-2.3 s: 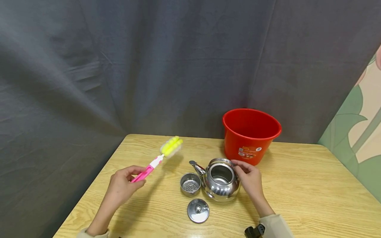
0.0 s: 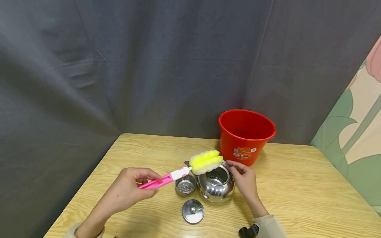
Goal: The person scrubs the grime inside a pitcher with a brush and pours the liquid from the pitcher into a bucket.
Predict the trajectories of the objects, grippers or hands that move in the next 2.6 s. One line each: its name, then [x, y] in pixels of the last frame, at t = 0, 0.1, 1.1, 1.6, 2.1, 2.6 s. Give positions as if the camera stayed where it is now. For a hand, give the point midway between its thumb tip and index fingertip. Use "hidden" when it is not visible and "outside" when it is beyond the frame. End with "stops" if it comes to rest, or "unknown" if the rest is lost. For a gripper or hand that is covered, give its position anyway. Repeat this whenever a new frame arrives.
yellow sponge brush with pink handle: [183, 172] [184, 172] [193, 175] [196, 175] [198, 171] [201, 170]
left hand: [164, 186] [164, 187] [175, 183] [179, 181] [183, 174] [187, 171]

